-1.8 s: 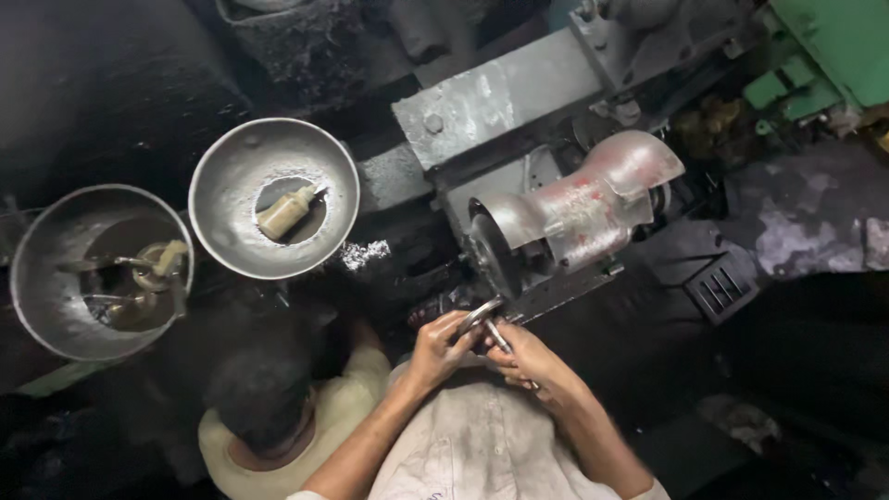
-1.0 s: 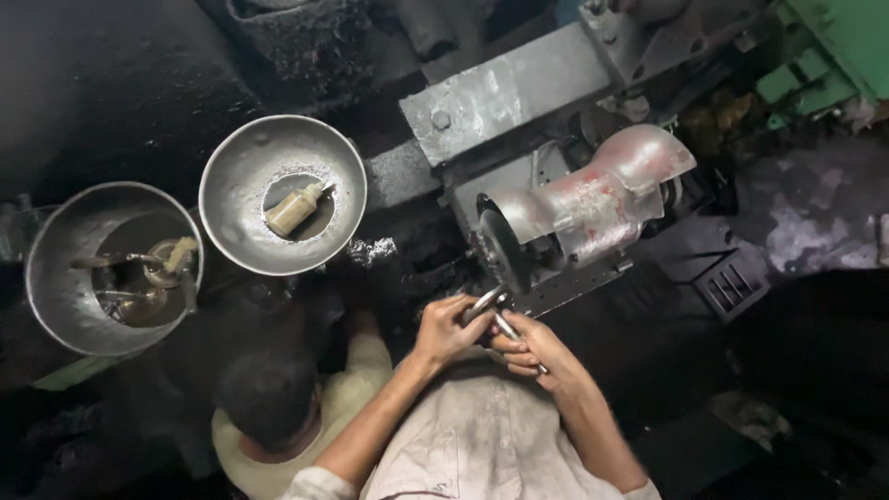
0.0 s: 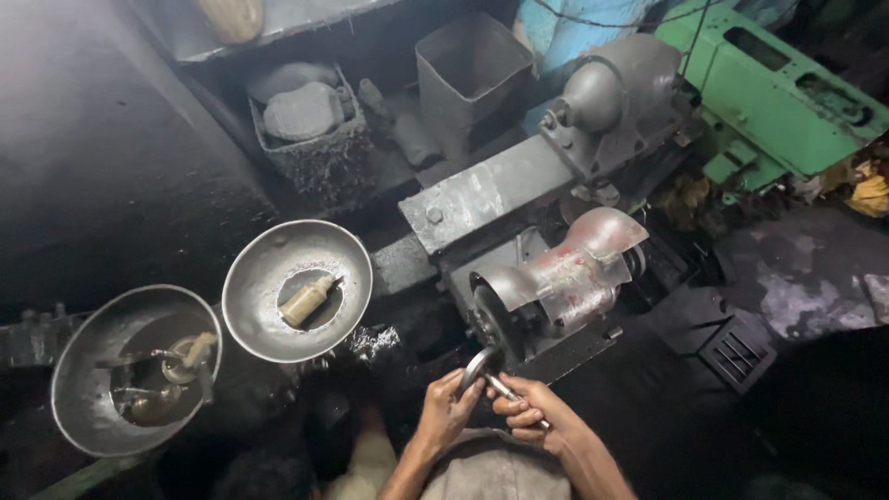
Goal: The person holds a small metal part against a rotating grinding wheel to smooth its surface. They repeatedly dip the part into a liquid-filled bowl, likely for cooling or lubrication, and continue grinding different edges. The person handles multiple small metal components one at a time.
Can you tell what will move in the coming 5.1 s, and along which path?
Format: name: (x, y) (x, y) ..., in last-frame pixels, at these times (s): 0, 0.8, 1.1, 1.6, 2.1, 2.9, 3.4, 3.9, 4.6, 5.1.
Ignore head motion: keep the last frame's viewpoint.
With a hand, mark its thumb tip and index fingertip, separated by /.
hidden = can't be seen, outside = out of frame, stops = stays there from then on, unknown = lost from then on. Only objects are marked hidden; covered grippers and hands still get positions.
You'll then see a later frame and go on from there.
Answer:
round metal wheel with shaft: (483, 372) (489, 376) (493, 378) (492, 380) (499, 379) (496, 371) (493, 375) (495, 377) (523, 403) (523, 375)
left hand: (481, 383)/(481, 381) (490, 389)/(490, 377) (491, 381)/(483, 387) (489, 389)/(491, 374) (502, 366)/(483, 368) (498, 365)/(485, 373) (490, 390)/(491, 382) (495, 376)/(485, 382) (503, 383)/(524, 390) (498, 372)/(511, 374)
right hand: (506, 374)/(497, 394) (510, 379)/(501, 398) (511, 382)/(503, 398) (513, 383)/(504, 399) (513, 382)/(502, 399) (515, 380)/(506, 394) (515, 378)/(504, 399) (515, 382)/(505, 404) (536, 391)/(537, 383) (530, 370)/(529, 359)

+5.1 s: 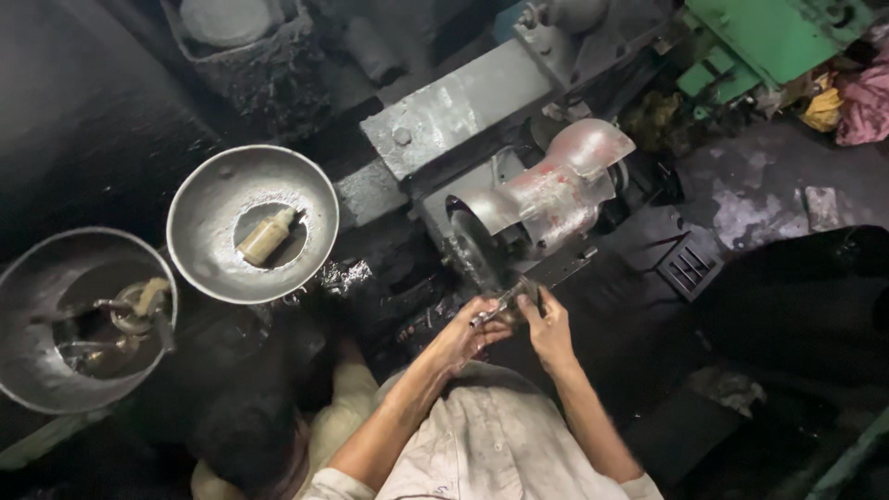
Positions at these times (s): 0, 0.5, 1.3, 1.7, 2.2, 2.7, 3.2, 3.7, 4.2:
round metal wheel with shaft: (514, 303) (503, 299) (487, 296) (482, 291) (486, 303) (485, 295) (518, 329) (498, 299) (478, 301)
left hand: (490, 302)/(501, 303) (481, 298)/(495, 301) (467, 276)/(485, 292) (464, 275)/(483, 292) (468, 286)/(487, 300) (467, 284)/(490, 291) (502, 323)/(516, 325) (473, 285)/(493, 293) (466, 284)/(491, 295)
right hand: (521, 298)/(518, 287) (511, 295)/(507, 290) (498, 292)/(499, 276) (497, 297)/(502, 276) (498, 307)/(499, 287) (497, 290)/(498, 270) (530, 323)/(520, 300) (508, 308)/(507, 288) (493, 311)/(494, 289)

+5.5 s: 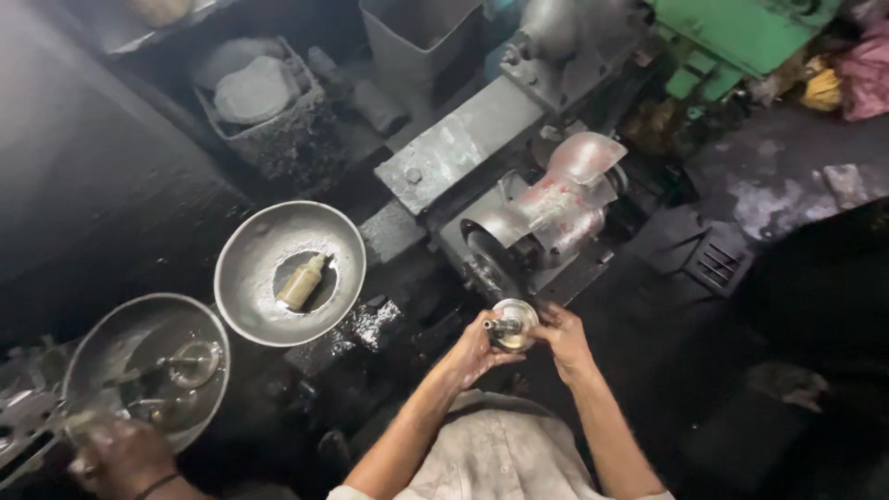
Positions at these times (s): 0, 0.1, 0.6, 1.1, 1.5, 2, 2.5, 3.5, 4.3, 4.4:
round metal wheel with shaft: (511, 325) (510, 318) (499, 316) (517, 314) (501, 323) (511, 310) (505, 316) (504, 308) (515, 316) (507, 317)
left hand: (495, 310)/(519, 317) (494, 301)/(521, 309) (478, 304)/(507, 313) (502, 299)/(521, 307) (484, 310)/(508, 316) (500, 290)/(518, 301) (487, 302)/(507, 314) (489, 295)/(514, 312) (500, 312)/(516, 316) (492, 312)/(514, 318)
right hand: (528, 329)/(528, 302) (532, 322)/(538, 290) (515, 322)/(515, 297) (534, 319)/(535, 295) (515, 322)/(514, 300) (525, 311)/(526, 291) (518, 326)/(519, 302) (519, 313)/(519, 295) (527, 314)/(525, 306) (520, 314)/(519, 307)

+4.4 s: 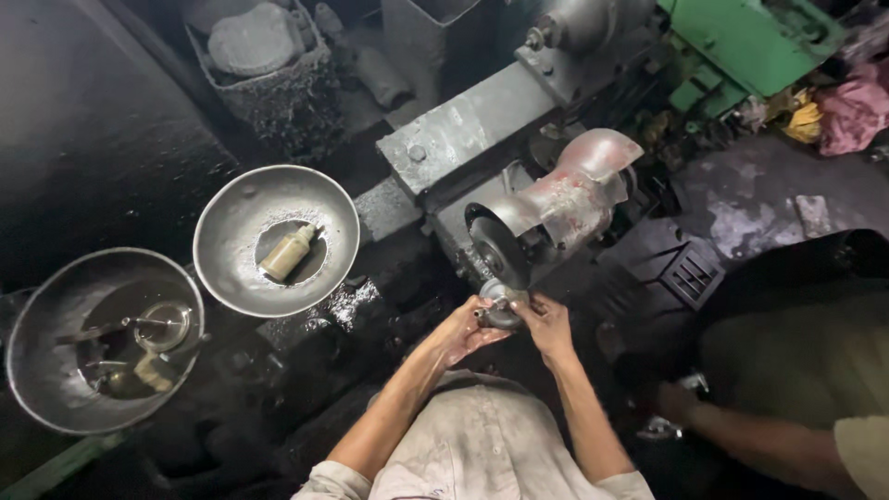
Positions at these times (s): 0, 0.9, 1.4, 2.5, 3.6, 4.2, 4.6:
round metal wheel with shaft: (501, 308) (501, 312) (497, 302) (507, 309) (509, 311) (517, 319) (516, 314)
left hand: (488, 302)/(508, 310) (487, 304)/(507, 308) (486, 285)/(508, 296) (489, 297)/(507, 305) (486, 298)/(516, 316) (498, 325)/(506, 315) (500, 313)/(522, 321)

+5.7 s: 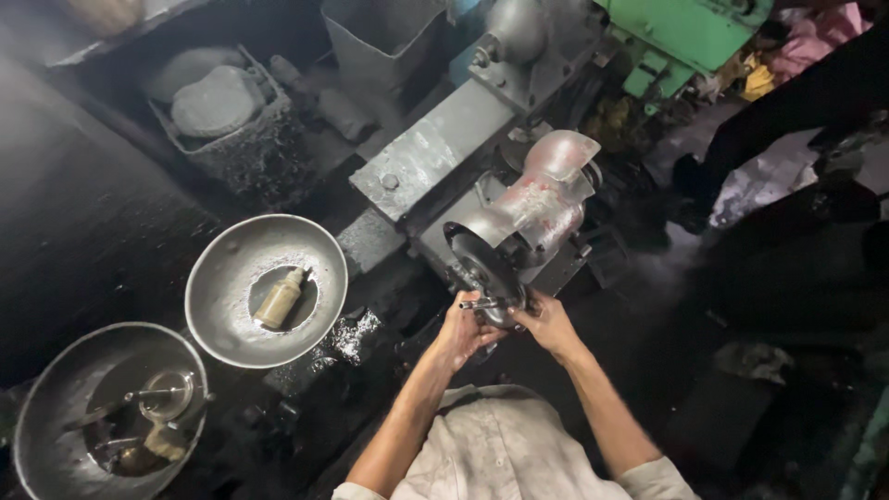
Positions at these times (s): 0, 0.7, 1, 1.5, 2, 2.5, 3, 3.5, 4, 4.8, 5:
round metal wheel with shaft: (497, 308) (503, 324) (507, 311) (510, 319) (507, 319) (501, 311) (515, 317) (509, 327) (493, 308) (498, 319) (508, 321)
left hand: (475, 292)/(500, 302) (480, 318)/(503, 326) (486, 294)/(513, 302) (485, 305)/(510, 313) (492, 308)/(503, 313) (485, 293)/(509, 301) (493, 306)/(515, 313) (487, 315)/(515, 323) (468, 295)/(509, 306) (470, 307)/(505, 317) (473, 310)/(511, 324)
right hand: (511, 311)/(511, 293) (514, 335)/(514, 309) (522, 316)/(519, 292) (517, 328)/(518, 299) (516, 328)/(509, 305) (514, 313)/(515, 296) (518, 333)/(516, 311) (515, 342)/(511, 319) (506, 314)/(500, 290) (506, 331)/(505, 316) (511, 332)/(516, 313)

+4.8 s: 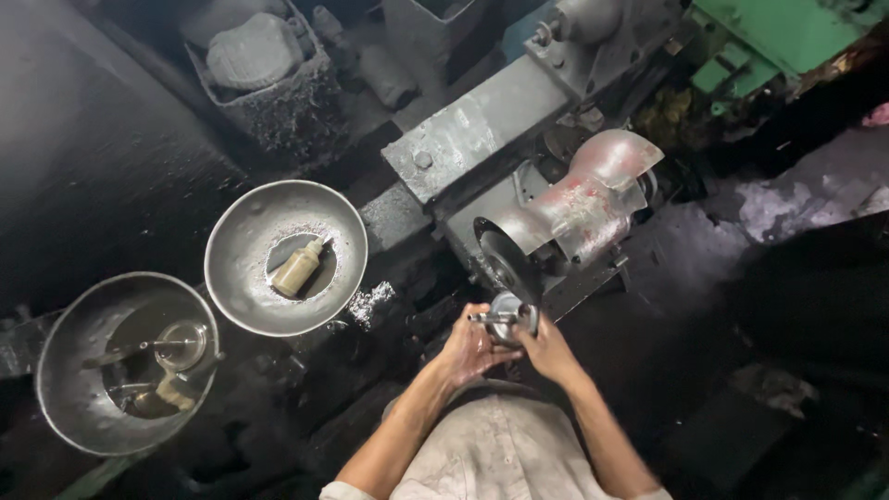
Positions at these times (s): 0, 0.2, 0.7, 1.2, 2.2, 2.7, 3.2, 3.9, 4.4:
round metal wheel with shaft: (510, 318) (521, 322) (515, 314) (529, 315) (550, 336) (512, 316) (533, 326) (558, 352) (517, 319)
left hand: (484, 304)/(517, 318) (486, 307)/(523, 326) (474, 302)/(503, 313) (490, 300)/(534, 316) (527, 322)/(553, 322) (475, 298)/(515, 300) (497, 304)/(535, 316) (529, 333)/(548, 337) (474, 304)/(517, 309)
right hand: (517, 330)/(518, 314) (522, 333)/(529, 314) (517, 320)/(527, 302) (534, 322)/(553, 297) (549, 355)/(550, 330) (517, 321)/(519, 310) (537, 337)/(550, 321) (556, 379)/(585, 344) (517, 331)/(512, 326)

